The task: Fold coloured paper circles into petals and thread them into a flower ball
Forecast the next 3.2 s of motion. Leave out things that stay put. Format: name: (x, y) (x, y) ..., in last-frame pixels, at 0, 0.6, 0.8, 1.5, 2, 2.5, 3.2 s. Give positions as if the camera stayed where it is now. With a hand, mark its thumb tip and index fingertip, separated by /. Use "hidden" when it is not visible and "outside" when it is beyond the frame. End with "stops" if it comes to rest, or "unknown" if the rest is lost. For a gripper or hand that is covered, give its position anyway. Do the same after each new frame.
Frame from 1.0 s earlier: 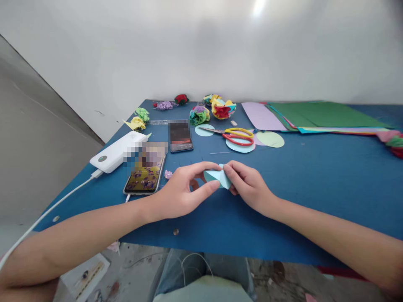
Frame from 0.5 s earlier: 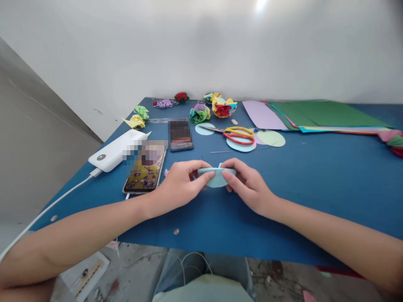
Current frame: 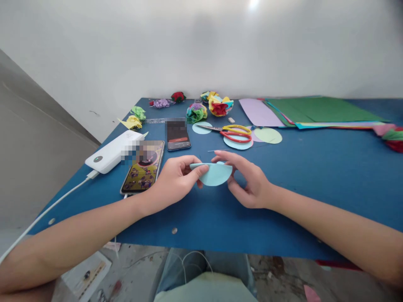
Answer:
light blue folded paper circle: (214, 174) (219, 182) (220, 182) (215, 179) (215, 177) (212, 177) (211, 181)
left hand: (213, 169)/(208, 175) (215, 175)/(210, 184) (216, 176)/(211, 186) (215, 177)/(208, 188) (214, 175)/(213, 174) (216, 169)/(207, 180) (213, 174)/(212, 176)
right hand: (229, 181)/(218, 154) (228, 183)/(212, 168) (227, 182)/(212, 173) (221, 181)/(217, 176) (221, 179)/(221, 189) (219, 173)/(219, 181) (215, 183)/(216, 185)

